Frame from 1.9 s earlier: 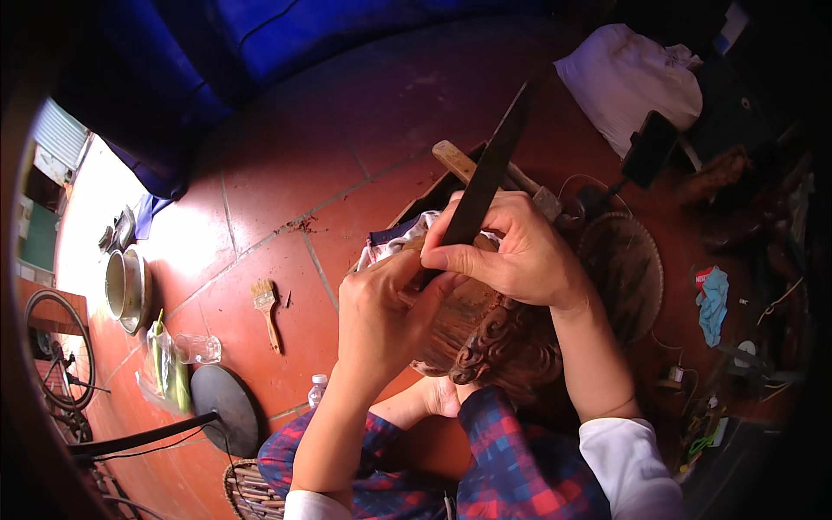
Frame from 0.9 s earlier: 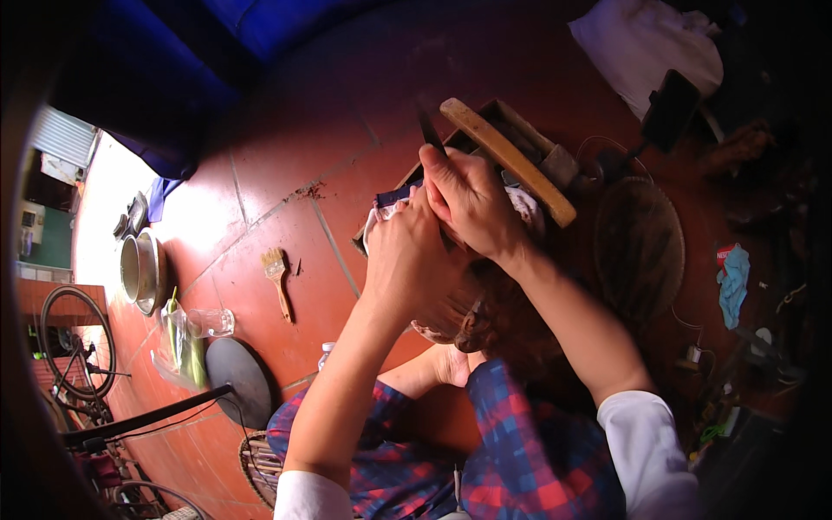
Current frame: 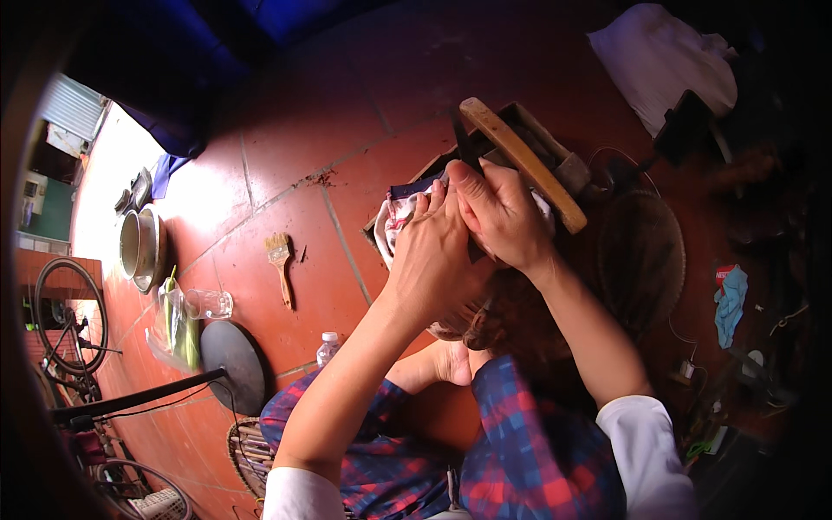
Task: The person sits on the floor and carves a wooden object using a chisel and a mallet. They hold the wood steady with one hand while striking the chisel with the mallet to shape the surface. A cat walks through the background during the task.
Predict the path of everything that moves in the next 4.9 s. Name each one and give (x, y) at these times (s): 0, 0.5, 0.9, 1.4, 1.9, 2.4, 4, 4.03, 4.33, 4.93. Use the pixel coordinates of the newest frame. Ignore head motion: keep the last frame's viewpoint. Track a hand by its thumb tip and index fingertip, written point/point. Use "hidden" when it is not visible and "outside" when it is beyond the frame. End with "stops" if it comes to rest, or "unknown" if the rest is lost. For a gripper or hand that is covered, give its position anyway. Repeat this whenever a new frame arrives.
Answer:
long flat dark metal chisel blade: (471, 159) (481, 111) (495, 144) (481, 119) (475, 171) (504, 138) (444, 121) (449, 129) (460, 138) (482, 157)
left hand: (480, 226)/(458, 191) (483, 213)/(458, 180) (485, 223)/(465, 185) (482, 231)/(453, 185) (473, 240)/(451, 201) (491, 236)/(466, 195) (465, 229)/(442, 195) (464, 226)/(443, 197) (489, 225)/(462, 169) (483, 216)/(460, 177)
right hand: (449, 152)/(455, 189) (462, 119)/(471, 169) (483, 134)/(491, 190) (458, 127)/(469, 178) (447, 164)/(462, 204) (466, 144)/(479, 189) (429, 146)/(446, 191) (431, 144)/(448, 189) (482, 132)/(487, 164) (483, 128)/(494, 160)

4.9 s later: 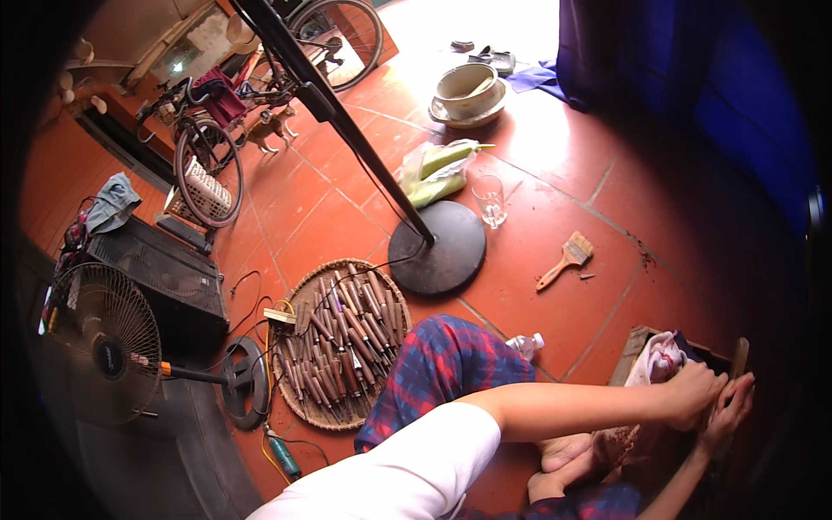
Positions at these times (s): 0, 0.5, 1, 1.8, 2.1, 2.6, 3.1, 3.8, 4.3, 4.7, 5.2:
long flat dark metal chisel blade: (738, 397) (731, 412) (753, 385) (744, 396) (745, 396) (746, 385) (742, 396) (746, 406) (720, 382) (740, 357) (727, 374)
left hand: (692, 415)/(713, 384) (686, 428)/(715, 393) (697, 419)/(716, 385) (688, 421)/(711, 392) (692, 413)/(713, 390) (690, 416)/(709, 390) (697, 414)/(718, 388) (669, 434)/(693, 409) (671, 418)/(689, 395) (685, 408)/(698, 380) (668, 417)/(687, 390)
right hand: (748, 381)/(731, 400) (734, 395)/(720, 413) (748, 377)/(730, 403) (737, 386)/(717, 410) (741, 385)/(719, 408) (746, 381)/(722, 405) (749, 381)/(724, 407) (745, 407)/(715, 418) (743, 379)/(715, 400) (751, 360)/(724, 378) (738, 380)/(711, 397)

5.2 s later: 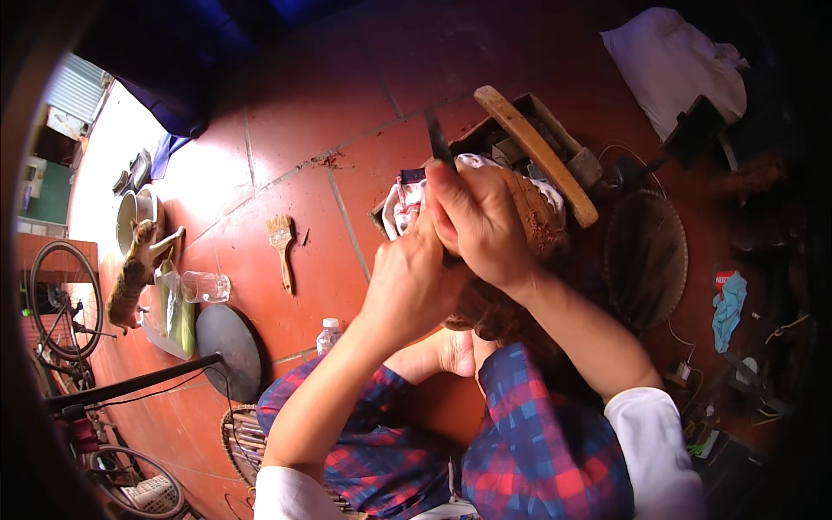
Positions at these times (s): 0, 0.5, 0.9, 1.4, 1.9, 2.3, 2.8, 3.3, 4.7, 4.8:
long flat dark metal chisel blade: (443, 159) (428, 117) (446, 99) (673, 241) (648, 197) (614, 224) (599, 221) (573, 233) (557, 165) (522, 152)
left hand: (457, 255)/(438, 217) (447, 231)/(430, 199) (457, 218)/(432, 180) (453, 338)/(431, 278) (407, 322)/(401, 297) (489, 389)/(490, 379) (509, 397)/(514, 378) (585, 371)/(576, 295) (521, 259)/(515, 246) (518, 256)/(517, 243)
right hand: (435, 161)/(440, 209) (419, 136)/(425, 184) (453, 97)/(440, 158) (728, 187)/(698, 169) (681, 181)/(661, 171) (600, 236)/(584, 215) (560, 239)/(556, 230) (523, 266)/(524, 252) (572, 120)/(531, 185) (542, 124)/(514, 193)

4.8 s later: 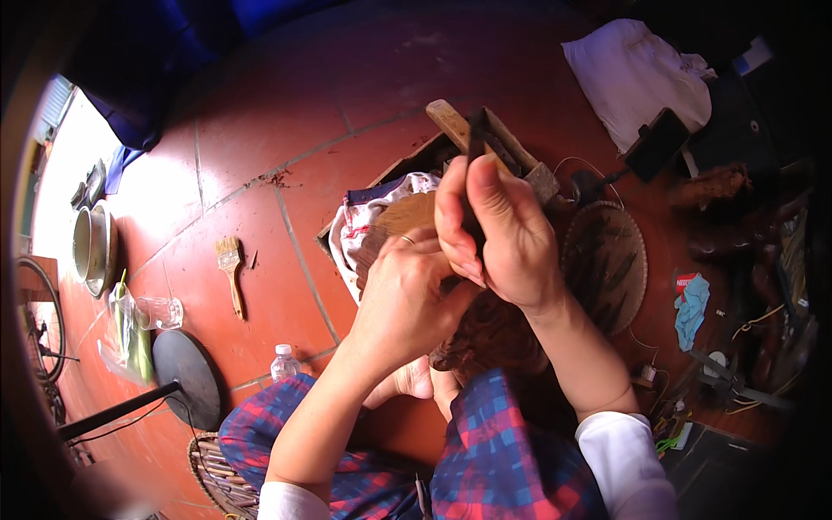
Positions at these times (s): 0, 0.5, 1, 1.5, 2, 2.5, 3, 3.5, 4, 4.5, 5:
long flat dark metal chisel blade: (473, 182) (471, 163) (491, 172) (506, 167) (493, 163) (508, 169) (524, 151) (511, 150) (534, 161) (534, 138) (518, 135)
left hand: (469, 288)/(468, 274) (464, 253)/(448, 214) (468, 248)/(455, 197) (479, 254)/(458, 207) (480, 254)/(458, 210) (478, 243)/(460, 202) (491, 226)/(469, 189) (495, 223)/(471, 196) (500, 224)/(485, 197) (503, 221)/(479, 184) (498, 212)/(479, 187)
right hand: (496, 156)/(463, 231) (477, 153)/(463, 215) (495, 156)/(477, 216) (514, 148)/(493, 207) (503, 146)/(489, 206) (503, 154)/(491, 211) (535, 131)/(510, 188) (531, 123)/(508, 181) (551, 133)/(524, 191) (544, 119)/(523, 180) (537, 108)/(510, 166)

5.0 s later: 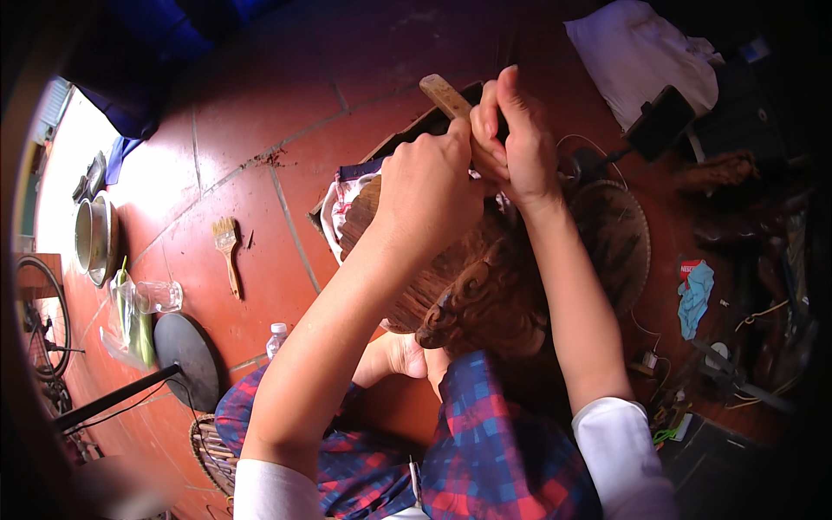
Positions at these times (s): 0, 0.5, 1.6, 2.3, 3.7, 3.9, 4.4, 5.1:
long flat dark metal chisel blade: (503, 104) (584, 210) (548, 207) (554, 198) (561, 187) (561, 207) (570, 189) (570, 185)
left hand: (485, 184)/(466, 159) (492, 333)/(487, 309) (566, 346)/(540, 258) unknown
right hand: (519, 74)/(495, 136) (561, 200)/(515, 213) (499, 239)/(501, 235) (505, 236)/(510, 239) (517, 225)/(516, 218) (519, 230)/(517, 222) (540, 207)/(535, 214) (537, 204)/(534, 212)

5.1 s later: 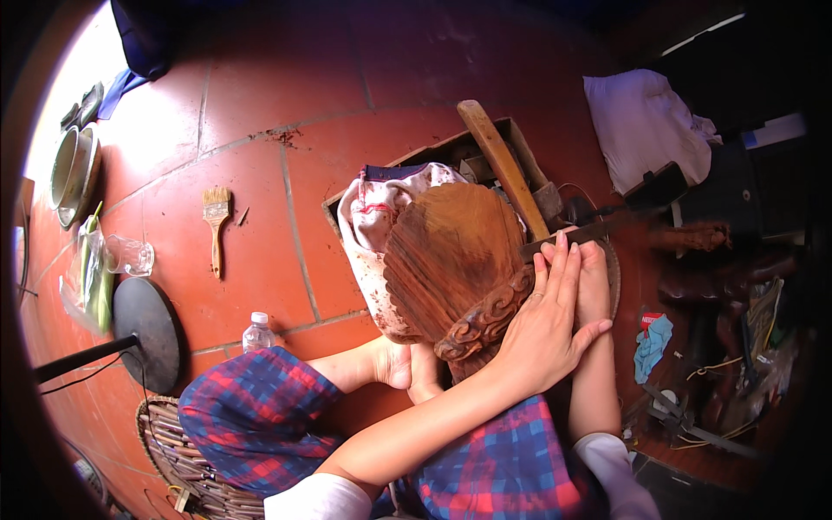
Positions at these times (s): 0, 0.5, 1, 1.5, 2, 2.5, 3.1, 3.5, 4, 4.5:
long flat dark metal chisel blade: (589, 233) (619, 258) (591, 263) (586, 256) (589, 232) (587, 246) (589, 249) (586, 232) stops
left hand: (603, 327)/(571, 247) (569, 389)/(574, 331) (578, 364)/(587, 299) (588, 343)/(584, 275) (595, 327)/(586, 261) (590, 334)/(586, 268) (593, 335)/(583, 269) (592, 326)/(575, 258) (598, 317)/(579, 249) (599, 323)/(584, 255)
right hand: (557, 243)/(553, 249) (567, 257)/(575, 257) (529, 266)/(534, 257) (529, 269)/(534, 258) (538, 260)/(539, 248) (535, 265)/(534, 252) (534, 263)/(536, 251) (534, 262)/(534, 253) (538, 255)/(544, 250) (539, 257)/(541, 250)

